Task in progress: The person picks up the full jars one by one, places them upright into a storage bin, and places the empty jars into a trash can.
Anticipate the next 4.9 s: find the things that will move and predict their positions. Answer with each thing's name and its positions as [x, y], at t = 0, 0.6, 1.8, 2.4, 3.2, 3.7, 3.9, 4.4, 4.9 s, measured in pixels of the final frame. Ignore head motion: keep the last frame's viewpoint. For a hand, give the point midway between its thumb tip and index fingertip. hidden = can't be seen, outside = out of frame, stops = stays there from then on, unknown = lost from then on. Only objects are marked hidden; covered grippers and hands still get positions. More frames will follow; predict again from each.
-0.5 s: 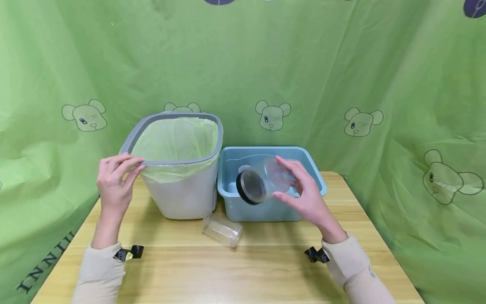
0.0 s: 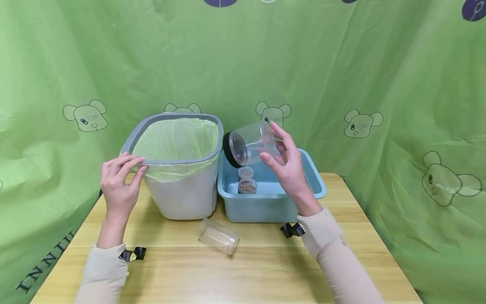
clear jar with black lid: [251, 144] [216, 125] hidden hidden hidden hidden hidden hidden hidden
slim clear jar with clear lid: [219, 236] [219, 236] [219, 236] [219, 236] [219, 236] [219, 236] [217, 240] [216, 239] [217, 218]
right hand: [277, 138] [240, 119] [215, 139] [224, 142] [237, 211] [235, 230] [235, 234] [235, 232] [239, 212]

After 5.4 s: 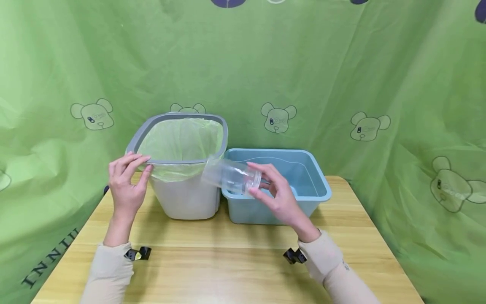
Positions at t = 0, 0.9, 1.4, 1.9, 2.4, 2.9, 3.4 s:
slim clear jar with clear lid: [232, 177] [222, 140] [210, 135] [205, 137] hidden hidden hidden
right hand: [260, 177] [247, 144] [233, 133] [226, 134] [227, 137] [228, 141] [234, 149]

